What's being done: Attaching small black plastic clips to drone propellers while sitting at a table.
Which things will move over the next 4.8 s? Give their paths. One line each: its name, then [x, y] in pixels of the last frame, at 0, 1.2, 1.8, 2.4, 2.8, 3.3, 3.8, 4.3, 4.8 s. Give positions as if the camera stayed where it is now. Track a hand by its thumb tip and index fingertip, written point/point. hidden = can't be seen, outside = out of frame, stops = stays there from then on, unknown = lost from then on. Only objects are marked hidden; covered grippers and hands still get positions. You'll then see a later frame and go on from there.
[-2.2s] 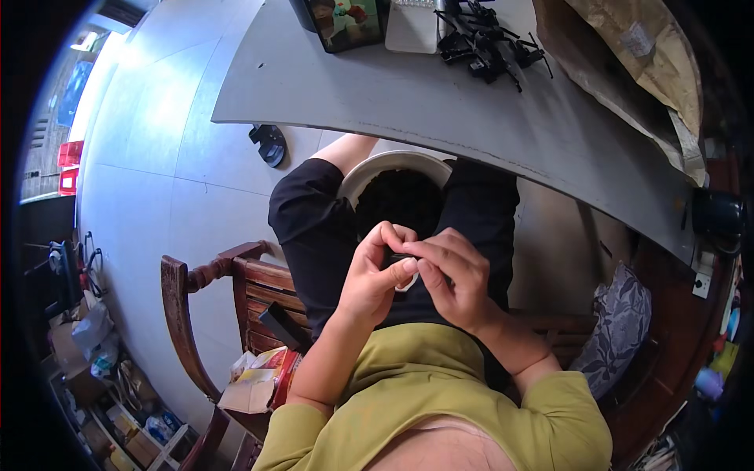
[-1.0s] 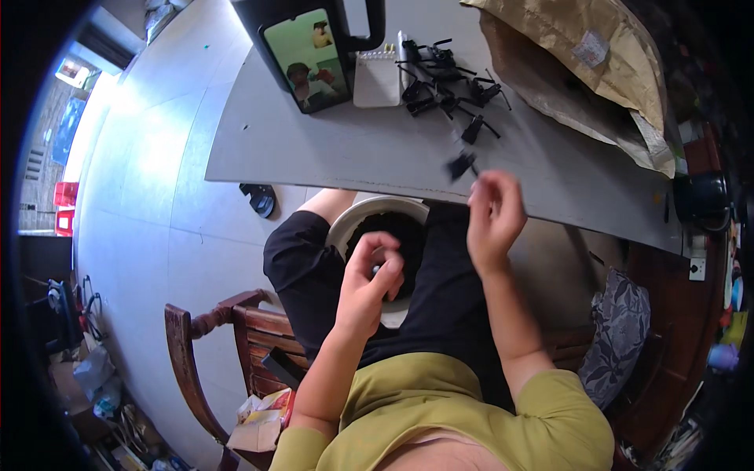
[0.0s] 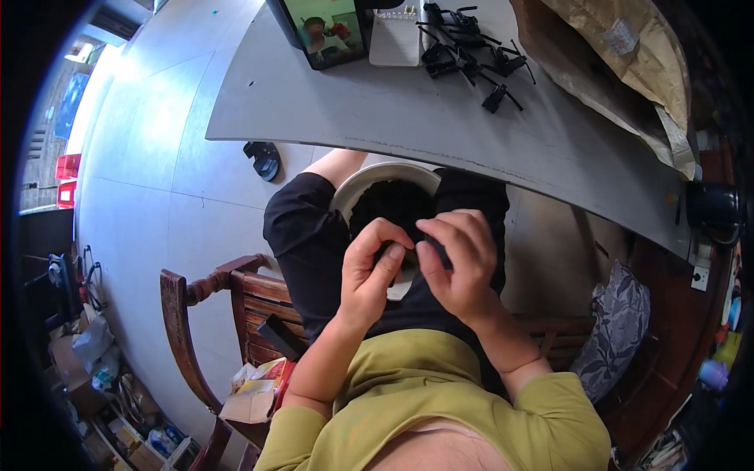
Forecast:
black plastic clip with stems: [495, 99] [495, 99] [505, 103] [463, 176] [435, 231] [413, 232] [388, 233] [401, 239] [385, 240]
black plastic clip with stems: [415, 248] [404, 265] [402, 263] hidden hidden hidden hidden hidden hidden
left hand: [401, 246]/[407, 244] [411, 265]/[398, 262] [412, 263]/[412, 250] [458, 217]/[450, 191] [434, 240]/[437, 219] [414, 245]/[415, 242] [395, 239]/[392, 225] [391, 242]/[397, 232] [389, 247]/[374, 211]
right hand: [419, 241]/[426, 223] [407, 278]/[402, 245] [499, 102]/[506, 101] [480, 165]/[483, 164] [447, 211]/[433, 206] [417, 239]/[420, 223] [405, 246]/[409, 232] [400, 251]/[407, 237] [375, 244]/[397, 238]

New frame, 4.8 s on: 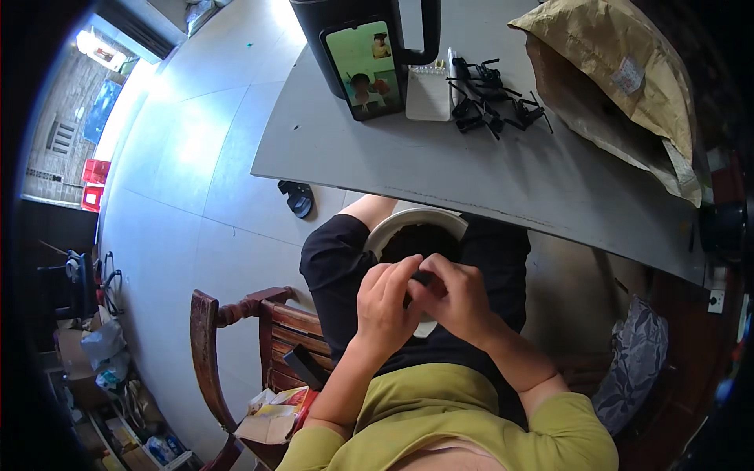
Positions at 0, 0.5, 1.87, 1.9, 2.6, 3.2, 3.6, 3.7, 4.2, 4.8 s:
black plastic clip with stems: [422, 279] [412, 294] hidden hidden hidden hidden hidden hidden hidden hidden
black plastic clip with stems: [495, 124] [495, 124] [506, 191] [499, 200] [452, 289] [428, 286] [435, 302] [437, 304] [440, 311] [433, 321]
left hand: [422, 286]/[411, 254] [420, 304]/[409, 282] [402, 248]/[408, 227] [407, 235]/[412, 210] [452, 294]/[450, 278] [421, 290]/[426, 285] [425, 307]/[437, 282] [428, 311]/[442, 284] [430, 318]/[447, 290] [440, 340]/[428, 317]
right hand: [409, 283]/[429, 278] [427, 297]/[411, 281] [494, 210]/[502, 185] [489, 221]/[495, 194] [462, 283]/[460, 289] [436, 284]/[439, 274] [437, 300]/[437, 287] [439, 304]/[441, 292] [443, 307]/[447, 300] [437, 307]/[433, 317]

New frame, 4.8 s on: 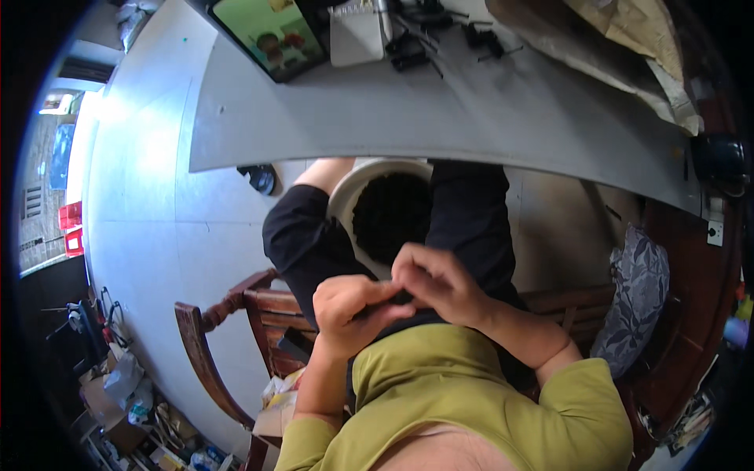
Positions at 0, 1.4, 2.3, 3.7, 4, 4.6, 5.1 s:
black plastic clip with stems: [409, 60] [390, 230] [406, 320] [397, 341] [365, 317] hidden hidden
black plastic clip with stems: hidden [442, 99] [442, 99] [442, 99] [442, 99] [389, 295] [395, 331]
left hand: [413, 314]/[394, 292] [390, 246]/[388, 215] [410, 328]/[413, 305] [410, 353]/[408, 331] [354, 317]/[369, 305] [392, 303]/[392, 283] [406, 340]/[402, 323]
right hand: [400, 280]/[400, 290] [404, 242]/[383, 212] [416, 323]/[422, 312] [413, 346]/[415, 337] [453, 126]/[449, 104] [405, 305]/[409, 293] [414, 328]/[417, 318]

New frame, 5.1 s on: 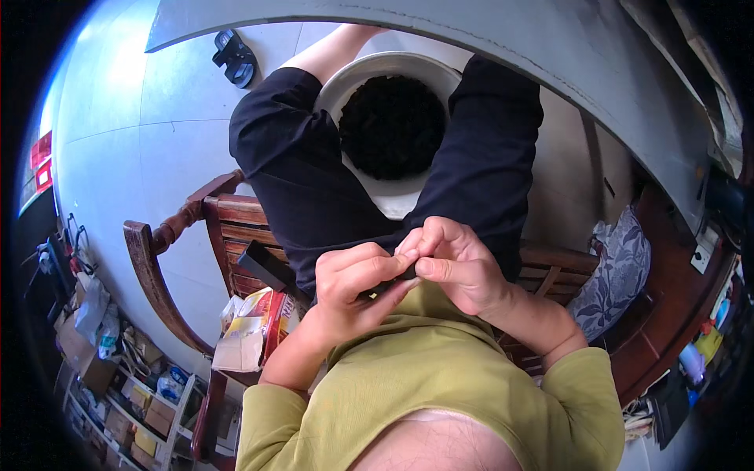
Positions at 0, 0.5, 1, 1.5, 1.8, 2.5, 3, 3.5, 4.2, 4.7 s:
black plastic clip with stems: [403, 273] [419, 271] [424, 317] hidden hidden hidden hidden hidden hidden hidden
black plastic clip with stems: outside outside outside outside [589, 29] [460, 276] [463, 276] [442, 286] [446, 290] [438, 330]
left hand: [406, 280]/[407, 259] [420, 299]/[407, 270] [411, 331]/[406, 311] [405, 211]/[419, 158] [400, 212]/[410, 164] [441, 281]/[444, 251] [429, 293]/[445, 264] [421, 291]/[437, 267] [433, 309]/[423, 286] [419, 318]/[423, 293]
right hand: [420, 268]/[426, 255] [441, 258]/[415, 260] [423, 331]/[401, 318] [551, 33]/outside [549, 63]/[558, 54] [441, 280]/[449, 244] [448, 291]/[447, 259] [440, 283]/[447, 270] [439, 285]/[422, 279] [428, 321]/[422, 302]

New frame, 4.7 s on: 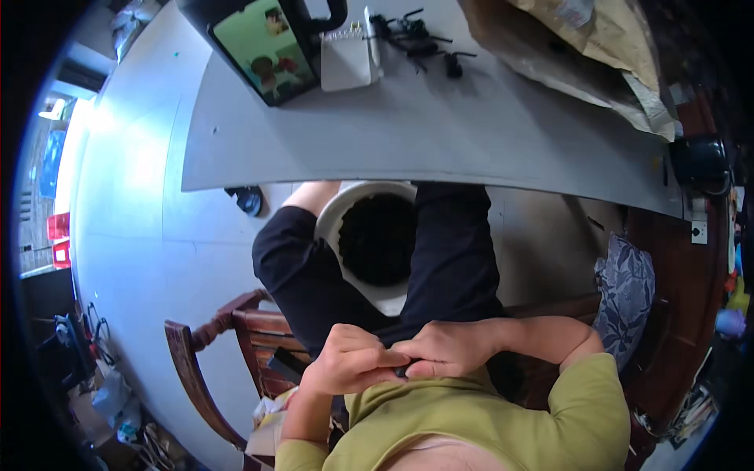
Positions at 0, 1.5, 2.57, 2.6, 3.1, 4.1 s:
black plastic clip with stems: [454, 66] [373, 313] [391, 340] [391, 347] hidden hidden
black plastic clip with stems: hidden [420, 43] [420, 43] [420, 43] [420, 43] [422, 166]
left hand: [405, 375]/[402, 355] [377, 309]/[379, 287] [383, 337]/[369, 319] [384, 344]/[373, 325] [376, 348]/[369, 325] [361, 294]/[353, 266]
right hand: [408, 374]/[406, 365] [394, 315]/[390, 289] [387, 319]/[373, 324] [387, 329]/[375, 333] [379, 338]/[379, 323] [430, 188]/[427, 169]

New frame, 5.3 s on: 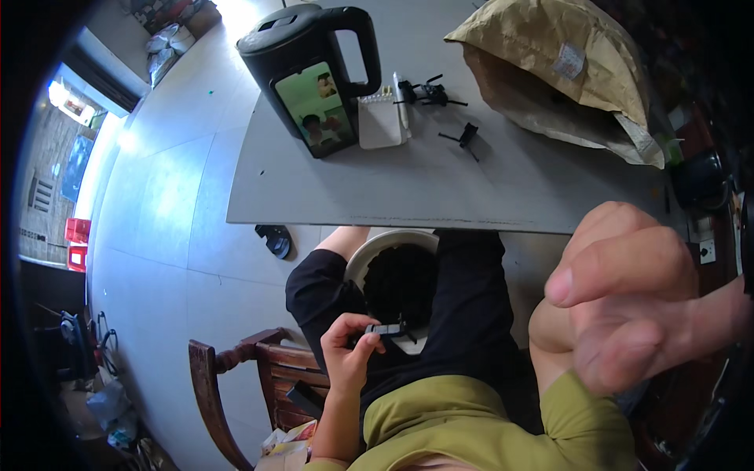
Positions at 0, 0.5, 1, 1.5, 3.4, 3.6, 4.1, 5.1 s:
black plastic clip with stems: [384, 330] [392, 333] [402, 356] [415, 381] [387, 338] [387, 339] hidden hidden
black plastic clip with stems: [468, 135] [468, 135] [468, 135] [468, 135] [468, 135] [469, 133] [395, 316] [397, 333]
left hand: [377, 328]/[373, 323] [395, 333]/[385, 325] [412, 369]/[402, 350] [415, 386]/[415, 367] [399, 327]/[399, 309] [400, 329]/[403, 311] [391, 324]/[391, 304] [400, 340]/[400, 321]
right hand: [662, 259]/[674, 118] [421, 321]/[379, 310] [410, 354]/[396, 349] [421, 385]/[412, 378] [424, 285]/[425, 281] [459, 160]/[461, 142] [410, 328]/[409, 322] [405, 331]/[410, 329]

